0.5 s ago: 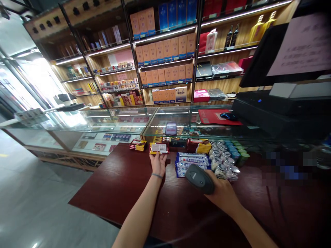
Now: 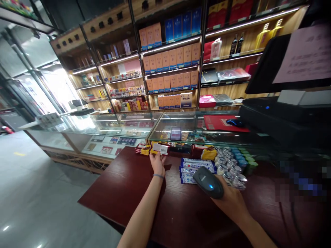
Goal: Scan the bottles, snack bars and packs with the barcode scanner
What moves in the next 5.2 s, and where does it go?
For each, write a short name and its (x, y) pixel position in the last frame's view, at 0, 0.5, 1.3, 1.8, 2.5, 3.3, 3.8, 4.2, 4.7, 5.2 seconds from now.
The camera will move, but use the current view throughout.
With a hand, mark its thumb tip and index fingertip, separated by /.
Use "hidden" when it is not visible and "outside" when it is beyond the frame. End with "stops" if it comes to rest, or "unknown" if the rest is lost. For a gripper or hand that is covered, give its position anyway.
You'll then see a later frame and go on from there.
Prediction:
gray barcode scanner: (208, 183) (214, 182) (216, 183) (219, 182) (245, 173) (247, 172) (237, 174) (230, 176) (204, 185) (205, 186)
red and yellow snack pack: (160, 149) (144, 144) stops
red and yellow snack pack: hidden hidden hidden hidden (206, 147) (207, 148) (185, 145) (168, 152) (166, 153) (166, 154)
left hand: (160, 151)/(156, 151) (143, 149)/(143, 145) (146, 151)/(147, 149) (148, 154)/(149, 147) (203, 157)/(207, 148) (208, 156)/(215, 154) (185, 146)/(182, 143) (166, 152)/(163, 153) (164, 155)/(161, 156) (164, 155)/(161, 156)
right hand: (212, 188)/(210, 177) (215, 187)/(215, 177) (217, 189)/(216, 177) (219, 186)/(220, 175) (236, 177)/(246, 173) (238, 176)/(247, 172) unknown

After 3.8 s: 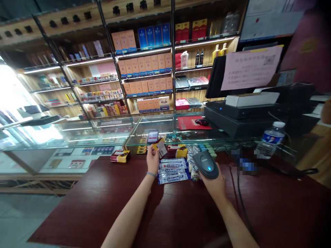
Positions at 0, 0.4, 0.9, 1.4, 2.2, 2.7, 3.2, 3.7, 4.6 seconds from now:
gray barcode scanner: (202, 167) (196, 170) (177, 183) (178, 183) (182, 179) (184, 179) (184, 179) (197, 169) (207, 164)
red and yellow snack pack: (160, 147) (145, 156) (143, 158) (143, 158) (115, 152) (121, 154) stops
left hand: (160, 149)/(157, 146) (142, 157)/(140, 158) (141, 160)/(138, 162) (141, 160)/(138, 162) (113, 157)/(115, 153) (121, 159)/(126, 155) (127, 161)/(128, 153) (141, 160)/(142, 151) (181, 156)/(185, 149)

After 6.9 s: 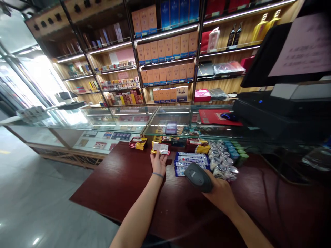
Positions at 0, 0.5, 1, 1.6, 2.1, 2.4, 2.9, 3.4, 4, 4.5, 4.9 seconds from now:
gray barcode scanner: (199, 177) (201, 177) (202, 176) (203, 175) (222, 168) (232, 165) (238, 166) (237, 166) (225, 165) (197, 177) (198, 178)
red and yellow snack pack: (161, 148) (139, 140) stops
red and yellow snack pack: hidden hidden hidden hidden hidden hidden (202, 142) (199, 143) (162, 148) stops
left hand: (159, 150)/(156, 150) (137, 142)/(135, 140) (140, 145)/(144, 143) (145, 149)/(146, 143) (162, 146)/(162, 141) (195, 151)/(192, 143) (207, 152)/(209, 147) (194, 149)/(199, 145) (160, 148)/(157, 150) stops
right hand: (205, 183)/(201, 173) (207, 182)/(202, 171) (207, 182)/(203, 171) (208, 181)/(204, 170) (220, 172)/(225, 164) (226, 169)/(233, 166) (231, 169)/(239, 166) (229, 169)/(239, 166) (220, 171)/(229, 167) (202, 185)/(199, 170) (204, 185)/(200, 173)

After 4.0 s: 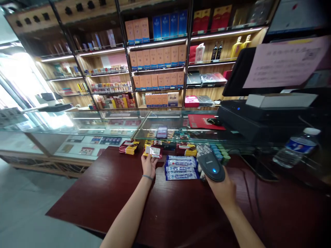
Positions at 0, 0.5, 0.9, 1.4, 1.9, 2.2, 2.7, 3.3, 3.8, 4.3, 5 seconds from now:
gray barcode scanner: (211, 167) (186, 180) (187, 180) (191, 178) (194, 177) (194, 177) (195, 178) (200, 174) (214, 167) (219, 167) (218, 167)
red and yellow snack pack: (153, 152) (151, 152) (151, 153) (143, 146) (130, 142) (130, 143) (130, 143) (133, 142) (129, 143) stops
left hand: (150, 152)/(147, 154) (149, 153)/(146, 154) (149, 153)/(146, 155) (140, 148)/(137, 148) (130, 146)/(128, 143) (130, 150)/(129, 146) (134, 146)/(131, 146) (137, 151)/(138, 143) (176, 154)/(179, 149) (191, 155)/(194, 147) (188, 159)/(192, 155)
right hand: (206, 172)/(214, 168) (190, 187)/(187, 173) (192, 187)/(188, 176) (194, 184)/(191, 173) (197, 183)/(194, 173) (197, 182)/(195, 172) (197, 183)/(195, 172) (199, 180)/(199, 169) (209, 171)/(215, 165) (213, 170)/(220, 167) (211, 170)/(220, 165)

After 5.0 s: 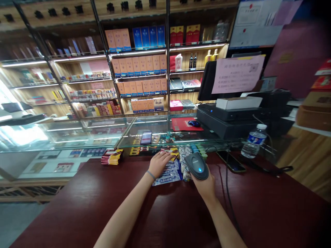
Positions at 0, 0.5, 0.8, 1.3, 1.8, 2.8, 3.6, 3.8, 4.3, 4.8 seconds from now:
gray barcode scanner: (197, 166) (192, 169) (180, 175) (169, 186) (171, 183) (175, 180) (176, 180) (177, 178) (190, 169) (199, 165)
red and yellow snack pack: (169, 153) (139, 157) (135, 159) (135, 159) (136, 159) (114, 153) stops
left hand: (170, 162)/(173, 157) (136, 158)/(134, 159) (132, 162)/(129, 163) (133, 163)/(130, 164) (132, 161)/(130, 162) (115, 158)/(120, 154) (119, 159)/(120, 152) (119, 159)/(120, 152) (142, 156)/(144, 151) (172, 159)/(175, 152)
right hand: (191, 170)/(198, 164) (187, 174)/(192, 166) (180, 180)/(180, 171) (174, 191)/(170, 184) (175, 188)/(171, 178) (178, 184)/(175, 175) (179, 184)/(176, 175) (180, 182)/(178, 172) (187, 174)/(192, 165) (193, 170)/(199, 163)

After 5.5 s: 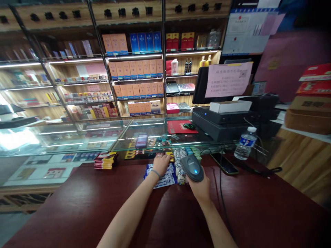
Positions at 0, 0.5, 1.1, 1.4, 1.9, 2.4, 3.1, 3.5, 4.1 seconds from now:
gray barcode scanner: (192, 168) (192, 169) (183, 174) (169, 181) (164, 189) (166, 186) (169, 182) stops
red and yellow snack pack: (167, 154) (146, 158) (132, 163) (131, 163) (131, 163) (131, 163) (99, 154) (105, 157) (105, 156)
left hand: (167, 160)/(171, 158) (148, 159)/(149, 156) (130, 164)/(126, 166) (128, 166)/(125, 166) (128, 166)/(125, 166) (128, 166)/(126, 166) (100, 157)/(97, 157) (106, 162)/(104, 159) (110, 159)/(105, 157)
right hand: (187, 172)/(192, 167) (185, 173)/(193, 167) (179, 178)/(184, 171) (171, 187)/(171, 176) (169, 194)/(166, 188) (169, 190)/(166, 180) (171, 187)/(170, 179) stops

